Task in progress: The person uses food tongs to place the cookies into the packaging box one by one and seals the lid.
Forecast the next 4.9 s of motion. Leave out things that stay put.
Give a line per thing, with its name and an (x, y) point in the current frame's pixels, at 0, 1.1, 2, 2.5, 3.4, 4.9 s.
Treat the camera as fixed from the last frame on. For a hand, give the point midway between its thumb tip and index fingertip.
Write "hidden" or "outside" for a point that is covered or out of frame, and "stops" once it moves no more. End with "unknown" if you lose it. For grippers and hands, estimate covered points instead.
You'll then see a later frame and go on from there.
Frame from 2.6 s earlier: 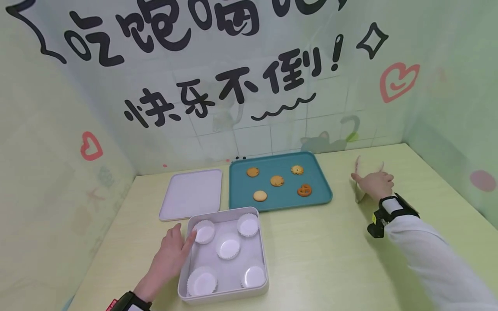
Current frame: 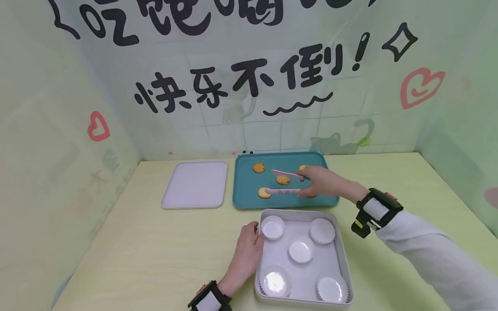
pink food tongs: (293, 183) (284, 189) (283, 189) (282, 188) (280, 187) (291, 212)
plain pale round cookie: (265, 193) (265, 193) (265, 193) (265, 193) (265, 191) (270, 217)
right hand: (293, 188) (283, 189) (284, 192) (280, 191) (282, 189) (294, 211)

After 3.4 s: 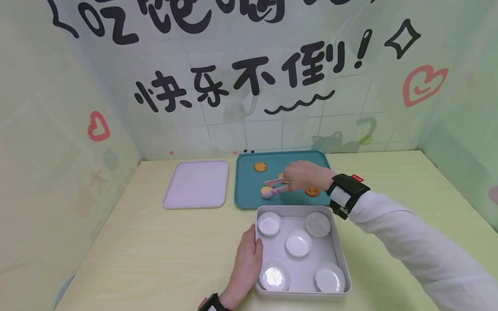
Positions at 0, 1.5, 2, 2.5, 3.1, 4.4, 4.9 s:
pink food tongs: (282, 186) (294, 211) (289, 214) (288, 216) (293, 206) (330, 183) (327, 184)
plain pale round cookie: (267, 190) (272, 216) (269, 222) (269, 224) stops
right hand: (284, 188) (297, 210) (293, 215) (291, 217) (299, 204) (334, 185) (330, 185)

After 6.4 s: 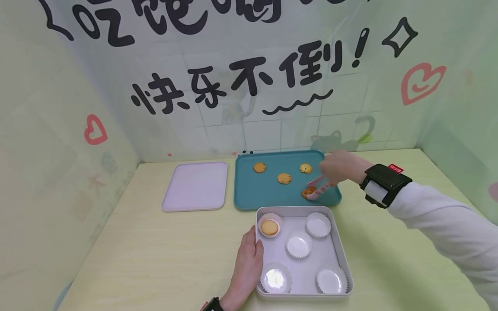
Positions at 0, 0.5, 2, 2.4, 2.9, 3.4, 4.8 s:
pink food tongs: (321, 186) (323, 185) (324, 183) (329, 177) (340, 192) (338, 216) (327, 183)
brown pretzel-shaped cookie: (309, 192) (311, 190) (311, 187) (313, 181) (316, 197) (319, 221) (318, 230)
right hand: (326, 179) (329, 181) (327, 177) (335, 175) (343, 193) (345, 215) (329, 188)

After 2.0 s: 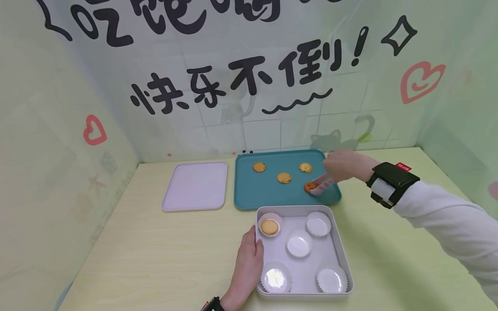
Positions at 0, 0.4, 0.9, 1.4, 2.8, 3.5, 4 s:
pink food tongs: (324, 182) (329, 176) (340, 191) (338, 215) (327, 182) (308, 176) (304, 176)
brown pretzel-shaped cookie: (310, 187) (312, 180) (316, 196) (319, 220) (319, 230) stops
right hand: (326, 177) (334, 175) (343, 192) (345, 214) (329, 187) (308, 181) (303, 180)

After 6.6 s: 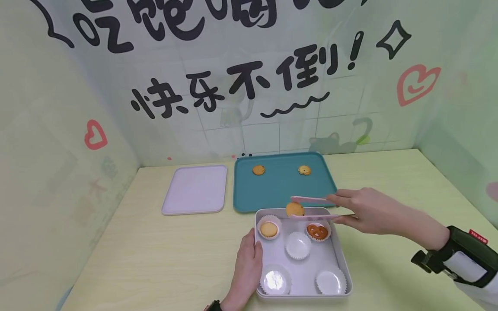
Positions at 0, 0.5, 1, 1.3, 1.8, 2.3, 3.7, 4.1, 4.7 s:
pink food tongs: (320, 209) (321, 238) (320, 241) (319, 240) (317, 240) (319, 188) (318, 167) stops
golden chip cookie: (295, 210) (298, 241) (298, 245) stops
right hand: (323, 211) (325, 237) (324, 239) (322, 238) (322, 236) (323, 192) (318, 171) stops

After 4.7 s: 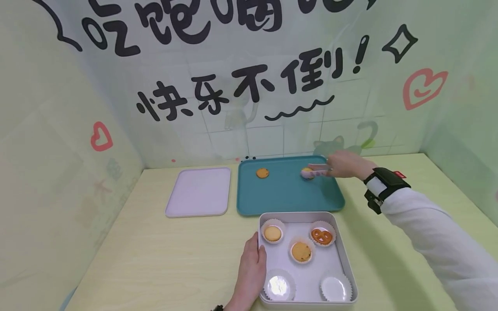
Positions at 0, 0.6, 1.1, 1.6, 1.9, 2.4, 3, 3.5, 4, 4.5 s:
pink food tongs: (321, 170) (313, 181) (307, 219) (301, 263) (298, 270) (297, 275) (300, 241) (291, 180) (287, 171) (280, 171)
yellow swirl ring cookie: (307, 172) (292, 182) (284, 222) (280, 271) (279, 280) (279, 286) stops
right hand: (323, 173) (316, 186) (313, 218) (308, 258) (306, 264) (302, 267) (306, 237) (296, 184) (291, 176) (283, 174)

